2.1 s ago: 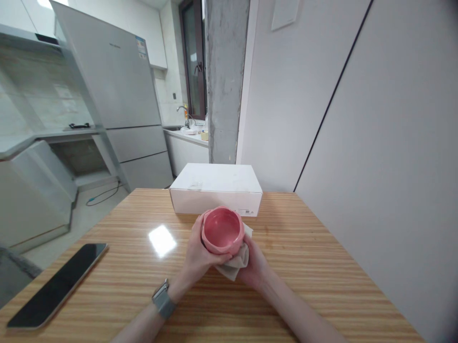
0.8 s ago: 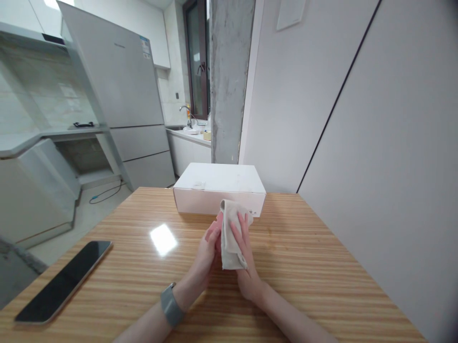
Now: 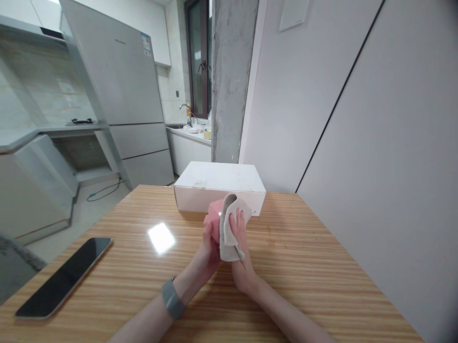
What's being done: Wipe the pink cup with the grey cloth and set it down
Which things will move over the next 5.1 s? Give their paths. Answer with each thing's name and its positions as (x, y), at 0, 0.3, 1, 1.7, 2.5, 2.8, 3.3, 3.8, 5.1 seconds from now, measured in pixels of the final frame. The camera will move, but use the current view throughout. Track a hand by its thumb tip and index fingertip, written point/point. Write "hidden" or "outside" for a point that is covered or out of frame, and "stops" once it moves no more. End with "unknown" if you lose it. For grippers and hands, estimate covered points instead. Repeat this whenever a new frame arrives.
pink cup: (217, 219) (229, 225) (248, 253) (262, 243) (302, 233) stops
grey cloth: (233, 227) (247, 229) (276, 234) (337, 300) stops
left hand: (210, 221)/(234, 218) (231, 234)/(222, 218) (246, 284)/(238, 229) (272, 268)/(255, 225) (320, 253)/(297, 223) (319, 257)/(289, 217) (233, 274)/(233, 280) (214, 286)/(212, 298) (214, 288)/(212, 298)

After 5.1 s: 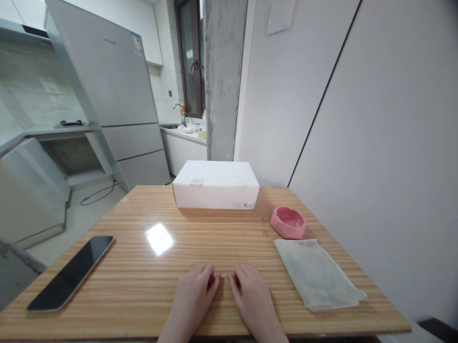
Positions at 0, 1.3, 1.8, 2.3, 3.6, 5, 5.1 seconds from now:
pink cup: (288, 223) (288, 223) (288, 223) (290, 221) (172, 215) stops
grey cloth: (318, 274) (318, 274) (318, 274) (318, 274) (318, 274) (143, 289) (144, 283)
left hand: (214, 274)/(213, 283) (214, 272)/(213, 283) (309, 244)/(288, 208) (300, 230)/(282, 209) (181, 217)/(159, 202) (124, 282)/(119, 270) (141, 278)/(138, 259)
right hand: (234, 275)/(234, 286) (234, 276)/(233, 285) (238, 280)/(231, 280) (238, 280)/(232, 281) (286, 284)/(286, 273) (274, 297)/(272, 287) (265, 291)/(261, 281)

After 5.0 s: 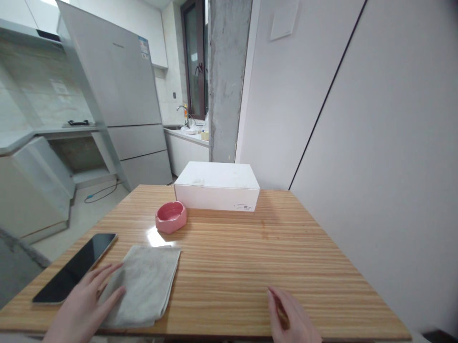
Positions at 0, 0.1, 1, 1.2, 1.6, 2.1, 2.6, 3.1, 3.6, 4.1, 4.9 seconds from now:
pink cup: (171, 216) (171, 216) (171, 216) (171, 216) (171, 216) (171, 216) (171, 216) (171, 216) (182, 214) (219, 219) (220, 220)
grey cloth: (143, 284) (144, 277) (144, 277) (144, 277) (144, 277) (144, 277) (144, 277) (144, 277) (144, 277) (144, 277) (198, 266)
left hand: (125, 279)/(120, 267) (141, 275)/(138, 257) (216, 284)/(217, 294) (216, 285)/(218, 293) (216, 285)/(218, 293) (217, 285)/(218, 295) (216, 285)/(218, 293) (188, 232)/(179, 210) (189, 218)/(181, 205) (225, 229)/(219, 207) unknown
right hand: (271, 299)/(270, 289) (262, 292)/(259, 283) (233, 281)/(234, 293) (232, 283)/(233, 297) stops

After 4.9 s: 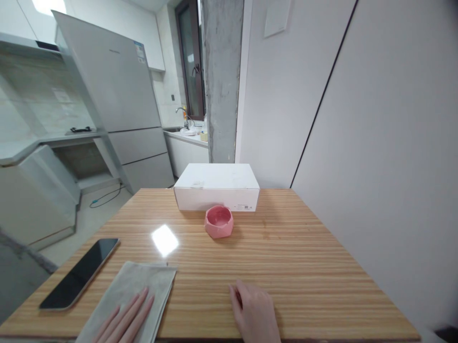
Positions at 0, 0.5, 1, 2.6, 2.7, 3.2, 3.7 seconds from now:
pink cup: (219, 222) (219, 222) (219, 222) (210, 242) (212, 238) (220, 226) hidden
grey cloth: (193, 271) (216, 266) hidden (218, 225) (220, 223) (229, 215) (220, 230)
right hand: (233, 287)/(234, 300) (253, 268)/(232, 266) unknown

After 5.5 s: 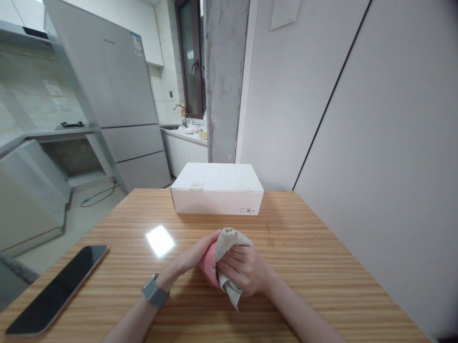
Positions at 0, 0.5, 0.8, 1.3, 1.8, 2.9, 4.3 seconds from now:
pink cup: hidden (221, 243) (225, 242) (216, 258) hidden (227, 243) (217, 257)
grey cloth: (231, 261) (239, 246) (243, 247) (235, 253) (242, 248) (246, 247) (237, 260)
right hand: (222, 278)/(213, 268) (232, 265)/(221, 252) (234, 268)/(224, 249) (228, 274)/(219, 260) (233, 267)/(224, 252) (236, 265)/(228, 252) (229, 274)/(225, 270)

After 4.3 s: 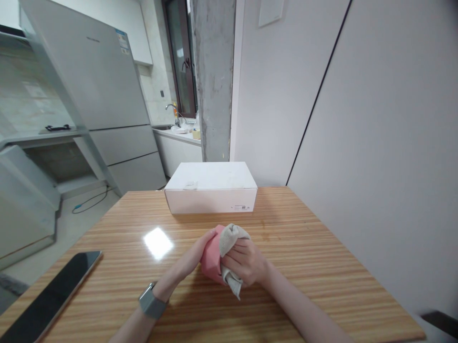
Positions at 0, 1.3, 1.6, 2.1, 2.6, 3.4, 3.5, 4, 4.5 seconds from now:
pink cup: (213, 254) (217, 246) (220, 241) (213, 236) (220, 244) (216, 231) (220, 233) (223, 236) (227, 231)
grey cloth: (232, 255) (236, 248) (239, 243) (234, 231) (242, 235) (234, 230) (236, 230) (240, 225) (243, 222)
left hand: (218, 227)/(226, 226) (217, 231)/(225, 219) (220, 242)/(222, 216) (208, 223)/(213, 213) (207, 223)/(221, 227) (208, 219)/(216, 211) (214, 225)/(220, 213) (227, 246)/(215, 217) (217, 228)/(214, 214)
right hand: (224, 270)/(221, 266) (228, 266)/(221, 259) (229, 262)/(222, 253) (234, 252)/(224, 229) (240, 222)/(231, 219) (235, 230)/(224, 218) (237, 226)/(229, 214) (240, 220)/(232, 213) (244, 219)/(236, 208)

